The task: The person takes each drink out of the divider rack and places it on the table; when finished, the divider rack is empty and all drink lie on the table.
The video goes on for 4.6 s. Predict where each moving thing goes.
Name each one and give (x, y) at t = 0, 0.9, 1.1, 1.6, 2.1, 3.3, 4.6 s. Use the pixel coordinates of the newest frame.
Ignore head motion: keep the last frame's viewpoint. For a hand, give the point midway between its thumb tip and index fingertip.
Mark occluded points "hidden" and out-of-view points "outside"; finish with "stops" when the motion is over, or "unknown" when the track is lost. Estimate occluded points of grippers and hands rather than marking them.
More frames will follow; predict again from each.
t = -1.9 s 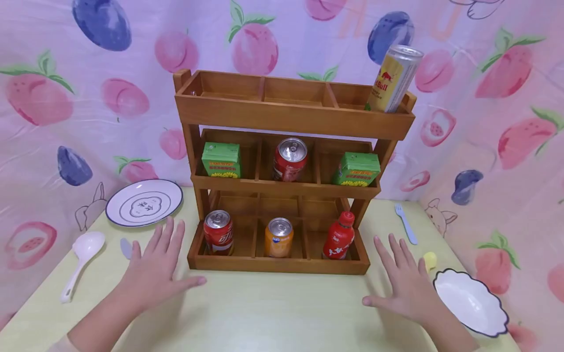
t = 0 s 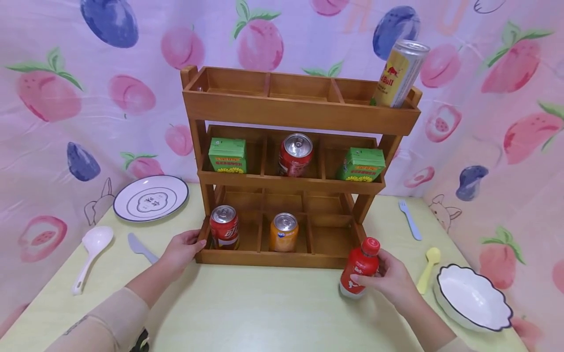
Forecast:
orange Fanta can: (284, 234) (284, 234) (284, 234) (284, 231) (293, 229) (313, 271) (307, 267)
right hand: (351, 253) (341, 228) (305, 228) (283, 226) (290, 223) (310, 252) (225, 217)

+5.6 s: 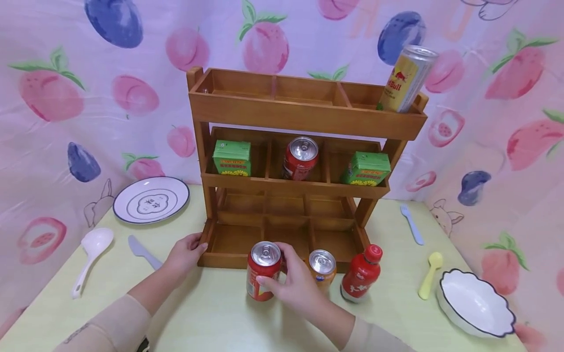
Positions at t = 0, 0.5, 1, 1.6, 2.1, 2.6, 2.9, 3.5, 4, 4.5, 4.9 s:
green drink carton: (367, 170) (367, 170) (367, 170) (367, 169) (368, 170) (335, 199) (260, 265) (212, 305) (212, 298) stops
right hand: (265, 254) (268, 261) (322, 216) (369, 166) (363, 167) (336, 191) (265, 247) (217, 286) (227, 256) (297, 158) (295, 158)

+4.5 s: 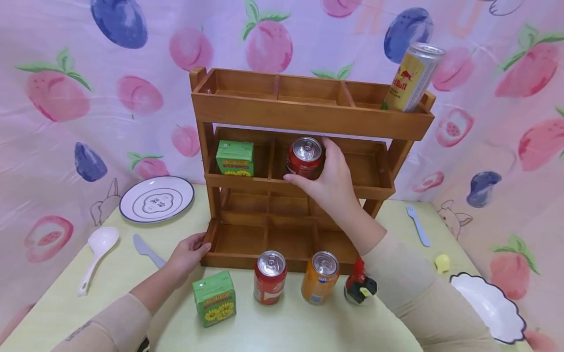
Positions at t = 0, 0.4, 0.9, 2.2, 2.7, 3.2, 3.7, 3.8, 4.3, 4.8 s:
red cola can: (305, 158) (305, 158) (314, 179) (253, 328) stops
green drink carton: (235, 158) (235, 158) (235, 158) (235, 158) (235, 158) (235, 158) (249, 159) (261, 174) (308, 294) (302, 325)
right hand: (300, 159) (299, 159) (305, 180) (253, 310) (253, 178) (240, 160) (254, 162) (264, 177) (307, 277) (301, 304)

